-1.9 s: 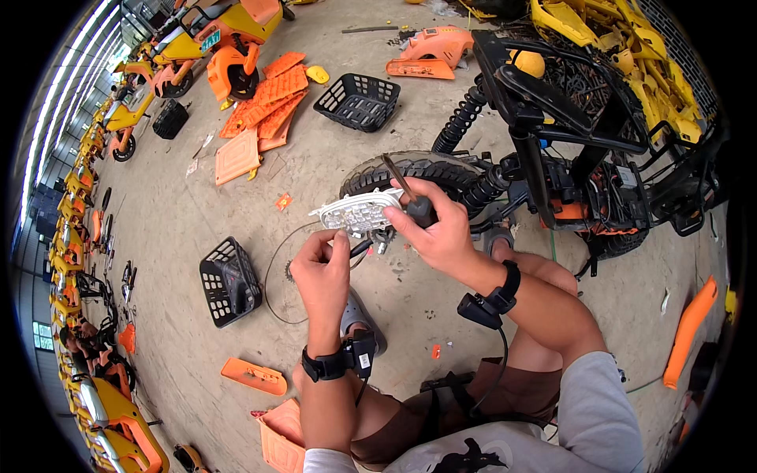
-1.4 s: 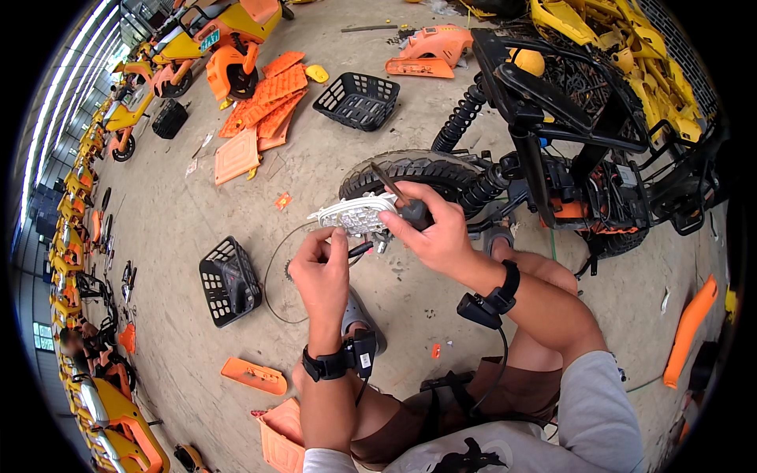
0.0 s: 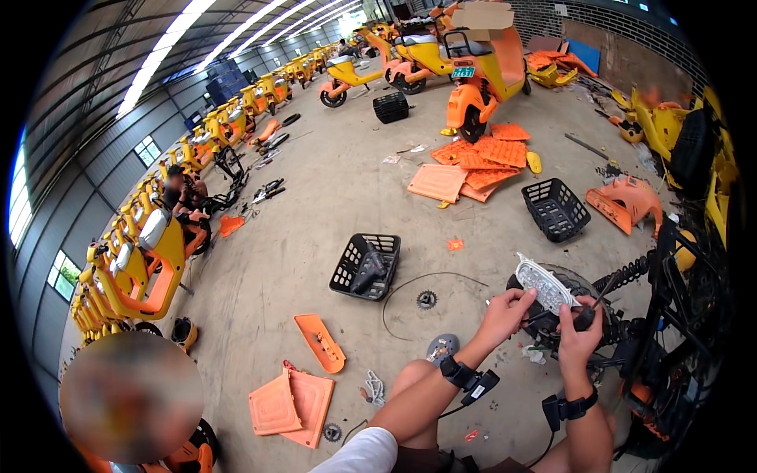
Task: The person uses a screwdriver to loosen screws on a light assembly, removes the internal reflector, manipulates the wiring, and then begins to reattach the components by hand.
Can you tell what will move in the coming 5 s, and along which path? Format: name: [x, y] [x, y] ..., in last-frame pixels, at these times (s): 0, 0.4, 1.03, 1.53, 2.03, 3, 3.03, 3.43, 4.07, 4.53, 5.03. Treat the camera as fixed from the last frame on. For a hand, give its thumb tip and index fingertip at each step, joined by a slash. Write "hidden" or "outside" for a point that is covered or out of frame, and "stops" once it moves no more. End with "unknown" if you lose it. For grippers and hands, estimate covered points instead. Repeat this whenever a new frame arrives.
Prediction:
black and red screwdriver: [588, 311] [598, 303] [595, 309] [591, 307] [595, 303] [567, 316] [566, 316] [578, 310] [593, 306] stops
left hand: [533, 291]/[531, 306] [535, 287]/[536, 301] [528, 285]/[535, 295] [514, 282]/[523, 290] [513, 284]/[525, 281] [510, 290]/[513, 289] [510, 290]/[513, 289] [515, 294]/[523, 292] [520, 298]/[521, 287] [509, 302]/[505, 279] [523, 301]/[513, 288]
right hand: [565, 307]/[578, 299] [578, 302]/[585, 295] [582, 301]/[585, 294] [581, 298]/[580, 292] [582, 301]/[582, 295] [561, 299]/[555, 298] [560, 300]/[554, 298] [571, 301]/[566, 299] [579, 298]/[579, 294] stops

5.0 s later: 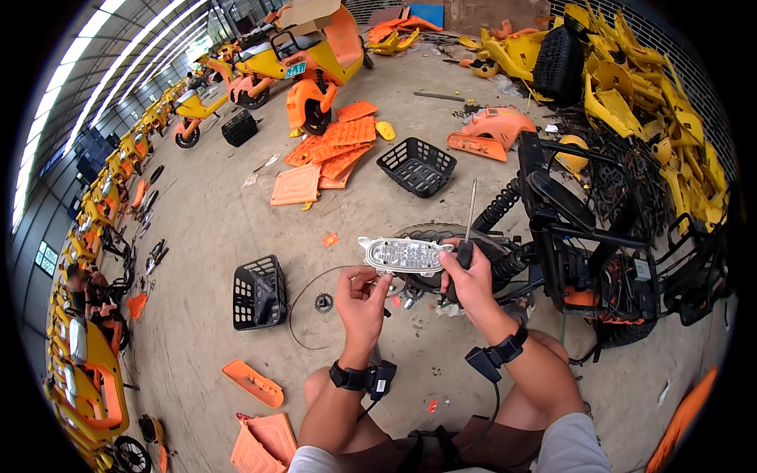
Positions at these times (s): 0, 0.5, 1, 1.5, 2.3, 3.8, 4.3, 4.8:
silver oval light assembly: [406, 255] [405, 255] [405, 258] [405, 266] [385, 279] [384, 279] [419, 244] [403, 260]
black and red screwdriver: [465, 250] [465, 250] [462, 252] [463, 256] [433, 289] [435, 288] [480, 259] [463, 265]
left hand: [387, 278]/[370, 270] [371, 271]/[370, 266] [352, 268]/[355, 265] [361, 269]/[364, 263] [346, 270]/[348, 266] [347, 272]/[337, 262] [369, 273]/[362, 262] [398, 275]/[399, 261]
right hand: [442, 254]/[444, 245] [440, 254]/[443, 248] [437, 260]/[442, 250] [438, 266]/[441, 255] [425, 293]/[426, 279] [422, 294]/[425, 278] [455, 256]/[459, 249] [444, 264]/[442, 260]

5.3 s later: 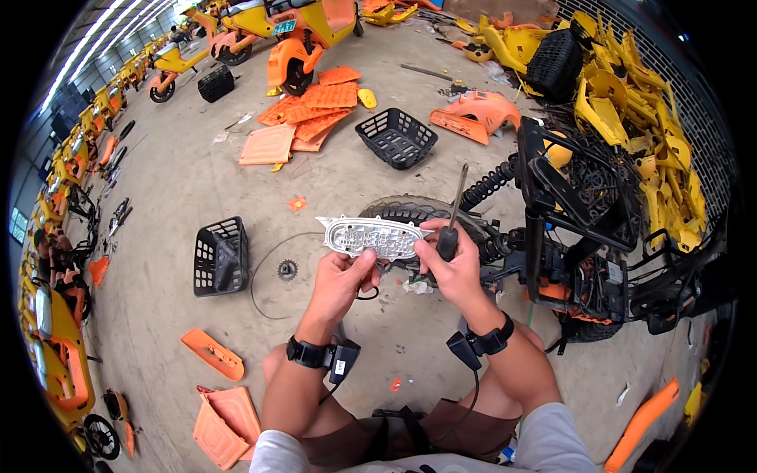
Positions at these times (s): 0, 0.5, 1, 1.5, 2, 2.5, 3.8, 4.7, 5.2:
silver oval light assembly: [374, 238] [326, 227] [331, 232] [327, 236] [320, 249] [330, 248] [326, 244] [327, 253] [320, 247]
black and red screwdriver: [448, 235] [398, 255] [397, 269] [398, 269] [391, 265] [407, 263] [403, 254] [415, 251] [408, 254]
left hand: [371, 253]/[380, 255] [327, 236]/[322, 229] [336, 243]/[321, 220] [335, 251]/[326, 228] [329, 262]/[318, 248] [340, 265]/[328, 249] [335, 260]/[324, 248] [327, 256]/[321, 247] [326, 255]/[317, 248]
right hand: [418, 244]/[422, 229] [408, 277]/[408, 245] [410, 283]/[401, 253] [408, 278]/[402, 260] [404, 264]/[400, 239] [452, 225]/[447, 214] [422, 251]/[433, 213] [422, 249]/[439, 204] [416, 253]/[427, 212]

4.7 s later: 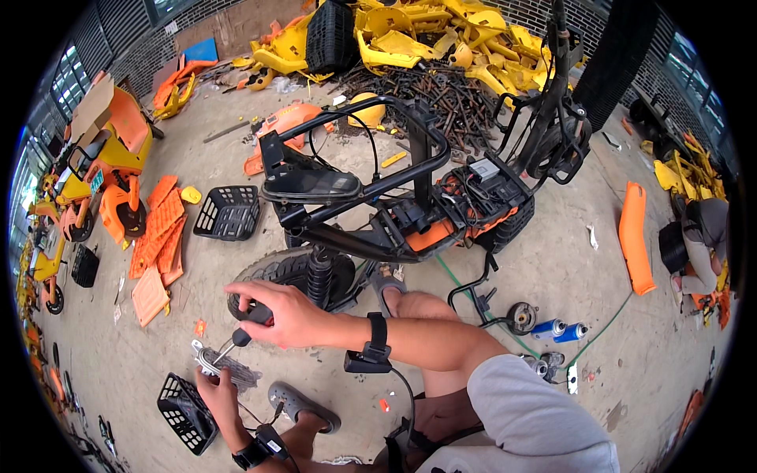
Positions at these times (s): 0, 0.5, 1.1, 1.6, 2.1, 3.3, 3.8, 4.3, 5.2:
right hand: [249, 328]/[229, 286] [246, 335]/[225, 301] [249, 327]/[232, 288] [249, 337]/[224, 296] [245, 341]/[221, 303] [253, 344]/[221, 304] [250, 345]/[223, 304] [244, 337]/[219, 301] [250, 343]/[226, 308]

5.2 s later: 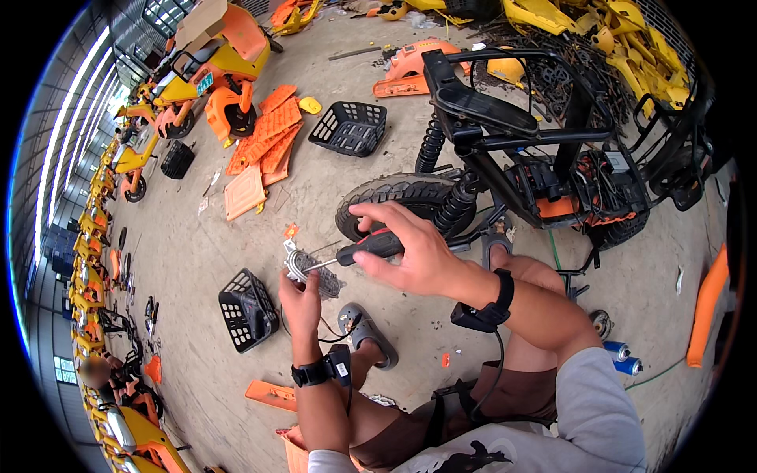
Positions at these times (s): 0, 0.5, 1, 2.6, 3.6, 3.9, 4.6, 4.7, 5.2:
right hand: [369, 256]/[357, 211] [371, 255]/[358, 209] [369, 248]/[359, 203] [374, 253]/[369, 200] [389, 250]/[366, 201] [379, 247]/[370, 192] [376, 248]/[372, 187] [377, 252]/[372, 192] [369, 252]/[378, 186]

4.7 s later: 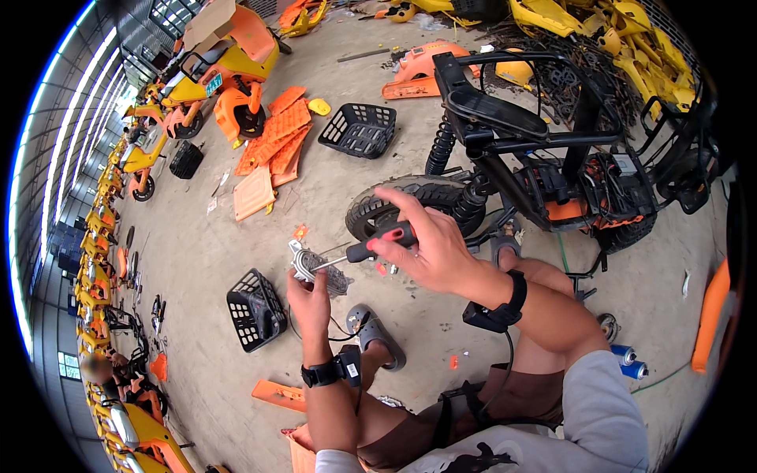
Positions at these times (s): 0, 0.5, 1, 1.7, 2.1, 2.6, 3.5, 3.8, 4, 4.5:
silver oval light assembly: [315, 268] [315, 268] [315, 268] [314, 269] [314, 270] [312, 269] [306, 270] [301, 271] stops
black and red screwdriver: [363, 250] [364, 249] [365, 248] [362, 252] [363, 254] [366, 253] [353, 260] [354, 260] [348, 268] [352, 261]
left hand: [321, 268]/[312, 266] [321, 270]/[311, 267] [321, 270]/[311, 267] [320, 271]/[311, 268] [319, 271]/[308, 267] [319, 271]/[309, 268] [311, 274]/[300, 270] [309, 276]/[296, 273] stops
right hand: [390, 253]/[385, 194] [382, 253]/[391, 188] [385, 252]/[393, 188] [387, 252]/[386, 200] [387, 255]/[383, 203] [385, 251]/[388, 222] [376, 264]/[379, 238] [374, 252]/[380, 240] [366, 277]/[372, 250] [368, 265]/[374, 242]

